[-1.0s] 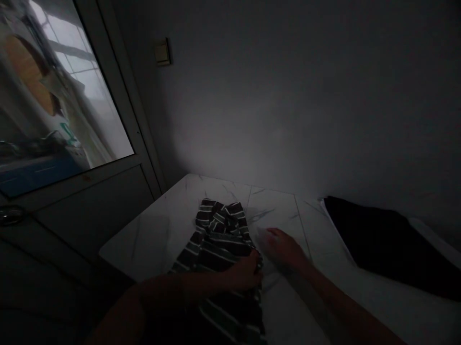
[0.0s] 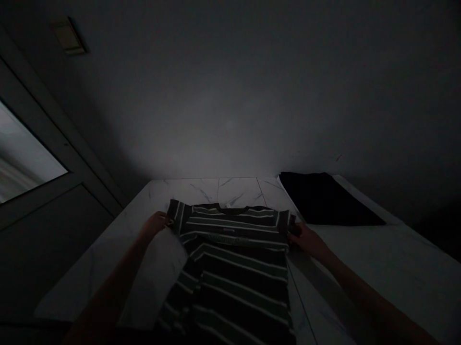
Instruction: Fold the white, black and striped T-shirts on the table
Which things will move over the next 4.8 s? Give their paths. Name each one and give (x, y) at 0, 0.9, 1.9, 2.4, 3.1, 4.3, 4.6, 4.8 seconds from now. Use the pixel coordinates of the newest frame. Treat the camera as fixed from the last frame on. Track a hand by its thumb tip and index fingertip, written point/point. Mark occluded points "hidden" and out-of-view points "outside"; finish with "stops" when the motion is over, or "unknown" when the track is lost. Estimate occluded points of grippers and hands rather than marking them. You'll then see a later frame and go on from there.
striped T-shirt: (234, 273) (227, 208) (225, 266) (228, 258) (227, 244) (230, 244) (230, 248) (230, 248)
left hand: (169, 218)/(167, 216) (188, 140)/(189, 137) (172, 159)/(172, 160) (203, 197)/(204, 197) (206, 188)/(208, 182) (181, 279)/(181, 265) (185, 274)/(186, 256) (216, 232)/(216, 217)
right hand: (286, 231)/(288, 227) (267, 141)/(266, 138) (299, 149)/(297, 153) (258, 198)/(258, 198) (255, 182)/(255, 179) (288, 280)/(283, 269) (291, 286)/(283, 274) (243, 232)/(240, 225)

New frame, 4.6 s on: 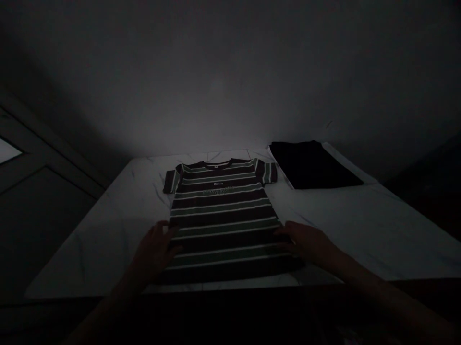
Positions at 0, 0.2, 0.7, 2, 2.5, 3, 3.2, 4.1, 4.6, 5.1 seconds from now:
striped T-shirt: (222, 218) (222, 218) (215, 216) (221, 214) (221, 214) (221, 214) (221, 214) (211, 217) (233, 222) (233, 222)
left hand: (179, 245)/(179, 229) (207, 205)/(206, 191) (173, 175)/(164, 178) (223, 196)/(221, 184) (206, 262)/(219, 245) (189, 234)/(194, 226) (189, 196)/(188, 189) (176, 208)/(175, 208) (204, 221)/(207, 211) (212, 200)/(211, 202)
right hand: (279, 243)/(272, 234) (234, 202)/(231, 196) (193, 178)/(193, 171) (231, 194)/(235, 181) (260, 263)/(243, 247) (263, 268)/(244, 257) (209, 209)/(204, 212) (179, 166)/(175, 166) (217, 163)/(215, 163) (219, 160)/(218, 162)

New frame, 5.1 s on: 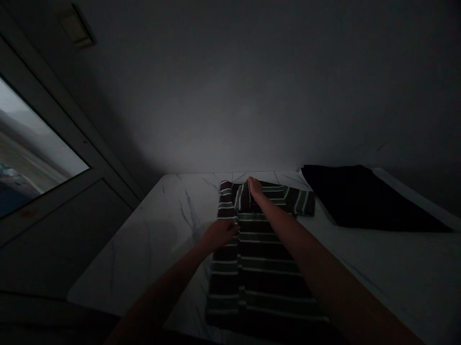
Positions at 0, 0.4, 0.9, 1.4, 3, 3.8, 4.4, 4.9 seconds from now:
striped T-shirt: (259, 254) (255, 249) (260, 249) (260, 243) (256, 236) (247, 249) (247, 247) (251, 250)
left hand: (237, 226)/(235, 227) (233, 193)/(230, 185) (235, 192)/(232, 185) (235, 233)/(235, 217) (314, 192)/(306, 187) (237, 183)/(233, 181) (242, 190)/(244, 184) (251, 223)/(257, 211)
right hand: (245, 181)/(244, 182) (252, 188)/(251, 181) (243, 202)/(250, 186) (234, 243)/(230, 224) (313, 274)/(307, 260) (280, 311)/(258, 279) (275, 303)/(267, 295) (252, 247)/(250, 225)

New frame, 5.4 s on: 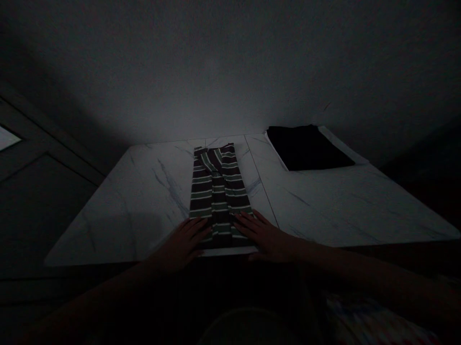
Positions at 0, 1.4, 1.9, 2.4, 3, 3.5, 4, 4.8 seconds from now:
striped T-shirt: (218, 192) (209, 176) (212, 180) (213, 180) (208, 178) (268, 141) (299, 147) (303, 146)
left hand: (200, 249)/(213, 230) (186, 159)/(187, 161) (190, 162)/(187, 156) (204, 171)/(202, 162) (194, 174)/(193, 172) (258, 140)/(253, 123) unknown
right hand: (247, 259)/(233, 226) (226, 151)/(225, 148) (226, 154)/(226, 147) (213, 165)/(214, 156) (222, 170)/(222, 167) (286, 130)/(283, 128) (323, 139)/(322, 138) (299, 133)/(299, 127)

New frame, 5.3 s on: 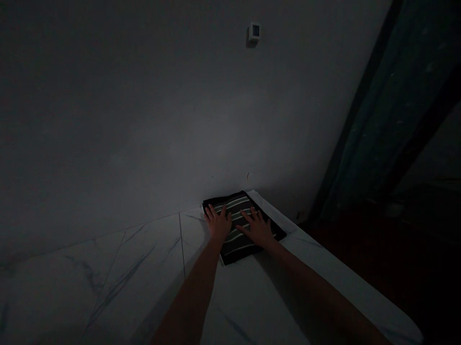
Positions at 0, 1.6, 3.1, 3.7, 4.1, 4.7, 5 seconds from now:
striped T-shirt: (238, 224) (238, 224) (240, 226) outside hidden hidden outside
black T-shirt: (275, 230) (275, 230) (252, 240) (170, 318) outside outside outside
white T-shirt: (274, 212) (274, 212) (272, 214) (194, 316) outside outside outside
right hand: (236, 225)/(241, 211) outside/(240, 316) (246, 224)/(241, 215) outside/(158, 329) outside outside (24, 284)/(29, 276)

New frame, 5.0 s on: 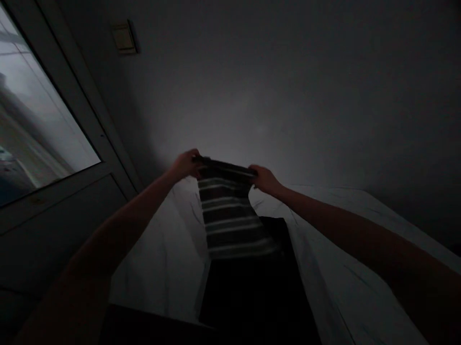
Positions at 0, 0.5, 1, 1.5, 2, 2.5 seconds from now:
striped T-shirt: (230, 209) (179, 205) (179, 238) stops
black T-shirt: (252, 287) (252, 287) (252, 287) (258, 265) (174, 159) (175, 233)
left hand: (203, 166)/(202, 163) (135, 189)/(134, 188) (184, 234)/(188, 229) (209, 198)/(213, 201) (130, 158)/(127, 158) (175, 231)/(179, 229)
right hand: (247, 182)/(246, 179) (179, 233)/(174, 231) (266, 237)/(261, 231) (259, 207)/(256, 205) (186, 184)/(178, 178) (230, 244)/(224, 239)

